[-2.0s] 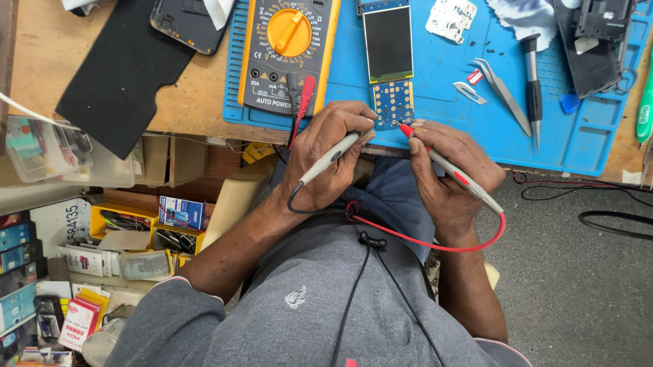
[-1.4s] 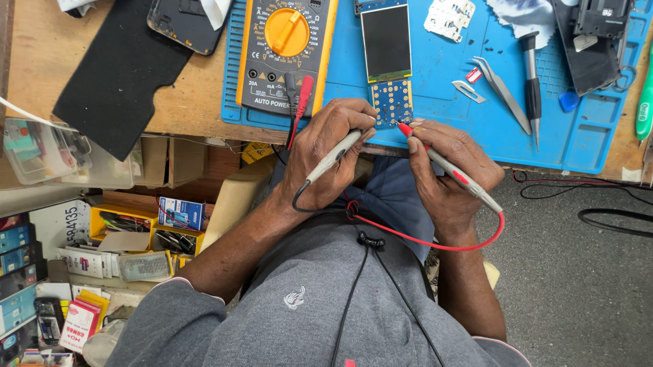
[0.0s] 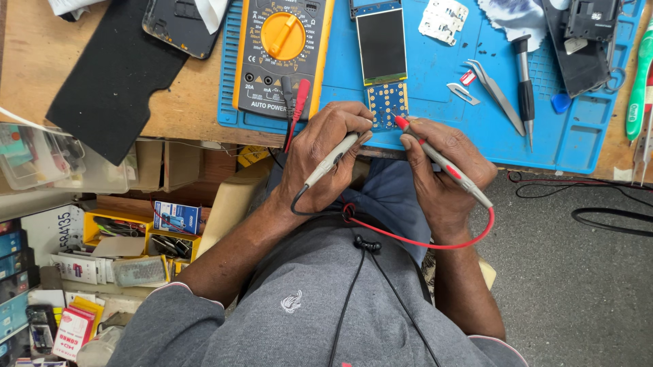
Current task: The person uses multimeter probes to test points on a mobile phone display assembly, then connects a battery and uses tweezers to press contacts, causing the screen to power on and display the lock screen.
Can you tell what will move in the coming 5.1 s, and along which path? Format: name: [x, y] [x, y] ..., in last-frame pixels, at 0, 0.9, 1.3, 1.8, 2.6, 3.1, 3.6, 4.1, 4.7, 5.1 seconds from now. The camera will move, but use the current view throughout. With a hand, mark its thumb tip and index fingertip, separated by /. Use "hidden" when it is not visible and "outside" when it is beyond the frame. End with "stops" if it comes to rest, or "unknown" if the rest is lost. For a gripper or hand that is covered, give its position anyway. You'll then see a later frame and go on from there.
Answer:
grey multimeter probe with black lead: [332, 159] [342, 152] stops
left hand: [369, 137]/[364, 124] [379, 132]/[377, 122] [382, 133]/[379, 124] [381, 136]/[380, 126] unknown

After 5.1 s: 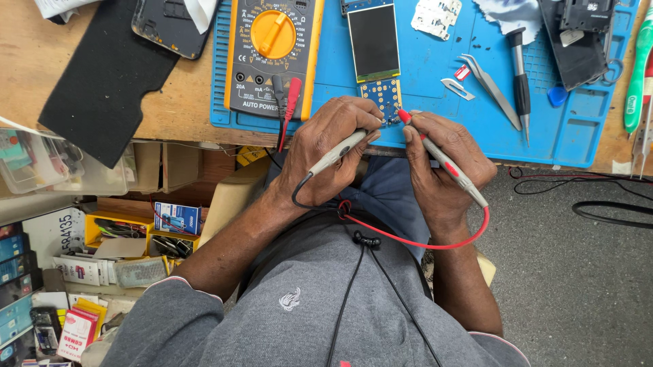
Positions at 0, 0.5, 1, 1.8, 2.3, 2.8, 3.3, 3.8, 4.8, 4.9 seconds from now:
grey and red multimeter probe: [444, 161] [443, 161] [443, 161] [443, 162] [455, 168] [451, 167] [450, 167] [451, 168] [456, 171] [455, 170]
right hand: [405, 126]/[417, 117] [406, 126]/[415, 116] [405, 126]/[415, 118] [406, 127]/[414, 119] [419, 129]/[424, 126] [414, 130]/[420, 125] [414, 129]/[420, 124] [415, 129]/[420, 126] [418, 131]/[423, 130] [417, 131]/[422, 132]

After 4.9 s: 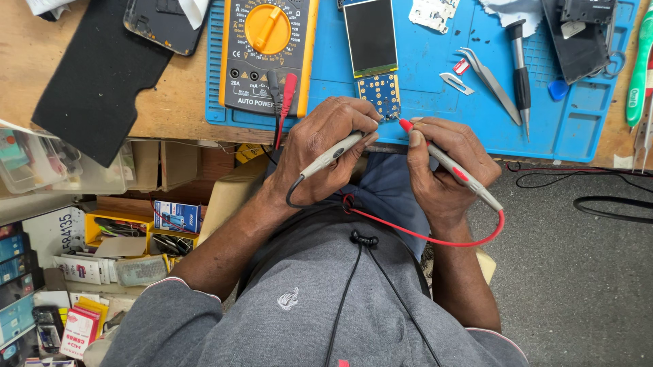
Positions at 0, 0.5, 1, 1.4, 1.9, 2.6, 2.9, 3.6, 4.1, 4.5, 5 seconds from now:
grey multimeter probe with black lead: [332, 154] [333, 154] [333, 153] [301, 203] hidden hidden hidden hidden hidden hidden hidden
grey and red multimeter probe: [452, 166] [452, 166] [451, 165] [467, 208] hidden hidden hidden hidden hidden hidden hidden
phone display and circuit board assembly: [372, 59] [372, 59] [372, 59] [372, 59] [372, 59] [372, 59] [372, 59] [399, 57] [392, 52] outside [398, 58]
left hand: [377, 138]/[369, 129] [376, 139]/[368, 129] [377, 137]/[368, 129] [360, 172]/[350, 164] [287, 183]/[309, 167] [304, 188]/[313, 145] [316, 156]/[311, 90] [320, 8]/outside [355, 39]/outside [337, 12]/outside outside
right hand: [413, 127]/[417, 127] [415, 127]/[419, 126] [414, 128]/[418, 126] [428, 170]/[430, 165] [392, 204]/[396, 192] [461, 52]/[480, 19] [362, 91]/outside [393, 82]/[446, 8] [382, 82]/[449, 2] outside [396, 155]/[408, 117]

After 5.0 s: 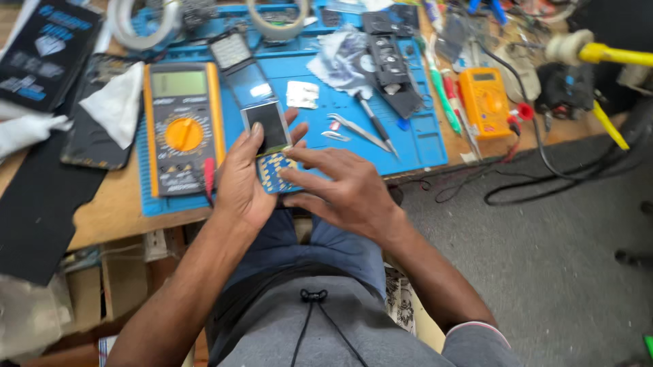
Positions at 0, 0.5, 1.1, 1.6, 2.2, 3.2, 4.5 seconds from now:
phone display and circuit board assembly: [272, 147] [277, 146] [277, 148] [265, 138] [276, 128] [254, 75] [244, 56]
black phone battery: hidden hidden hidden [393, 60] hidden [302, 71] [250, 47]
black phone inner frame: [389, 63] [394, 66] [405, 41] [403, 27] hidden [444, 86] [444, 86]
left hand: [255, 125]/[276, 113] [252, 124]/[279, 119] [260, 125]/[279, 118] [242, 120]/[269, 113] [265, 124]/[278, 111] [243, 59]/[238, 69] [231, 34]/[242, 1]
right hand: [300, 204]/[293, 176] [385, 96]/[412, 68] [396, 79]/[398, 72] [418, 46]/[407, 34] [415, 43]/[400, 21] [314, 74]/[308, 54] [237, 78]/[260, 60]

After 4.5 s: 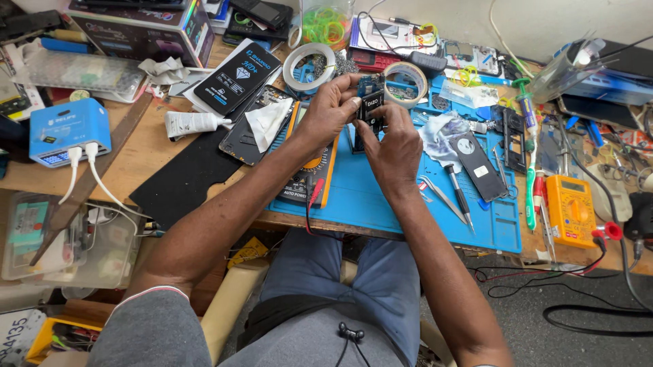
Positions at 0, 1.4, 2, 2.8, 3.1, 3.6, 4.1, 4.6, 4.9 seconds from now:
phone display and circuit board assembly: [368, 107] [371, 111] [373, 116] [376, 126] [372, 131] [368, 136] [370, 136] [386, 166] [370, 182]
left hand: [360, 99]/[374, 83] [373, 108]/[370, 92] [378, 112]/[371, 101] [383, 124]/[378, 113] [379, 124]/[375, 111] [379, 123]/[376, 110] [381, 126]/[377, 118] [381, 168]/[387, 160] [364, 208]/[378, 199]
right hand: [356, 123]/[375, 115] [356, 130]/[382, 102] [401, 122]/[399, 109] [372, 138]/[382, 127] [369, 143]/[383, 125] [368, 161]/[394, 101] [366, 163]/[399, 105] [408, 152]/[386, 168] [384, 187]/[384, 197]

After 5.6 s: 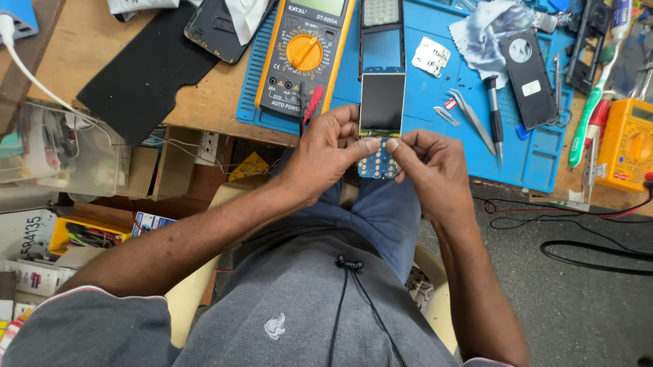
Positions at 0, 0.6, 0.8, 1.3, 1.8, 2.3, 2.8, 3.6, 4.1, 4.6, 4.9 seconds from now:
phone display and circuit board assembly: [381, 124] [376, 139] [372, 138] [366, 144] [372, 136] [391, 88] [382, 119] [407, 80] [410, 80] stops
curved metal tweezers: [473, 119] [473, 119] [473, 119] [473, 119] [474, 107] [453, 127] [445, 34] [432, 86] [424, 115] stops
phone front housing with keypad: [382, 31] [382, 31] [382, 31] [382, 31] [382, 31] [382, 31] [401, 8] [428, 12] stops
left hand: [379, 144]/[384, 123] [375, 153]/[386, 137] [370, 155]/[376, 138] [364, 160]/[369, 151] [369, 149]/[370, 129] [378, 112]/[370, 89] [378, 134]/[385, 106] [400, 94]/[401, 76] stops
right hand: [389, 143]/[388, 152] [384, 156]/[384, 144] [378, 165]/[380, 145] [382, 164]/[384, 147] [476, 125]/[477, 114] [454, 128]/[458, 108] [413, 41]/[428, 13] [439, 126]/[444, 103] [425, 123]/[431, 108] stops

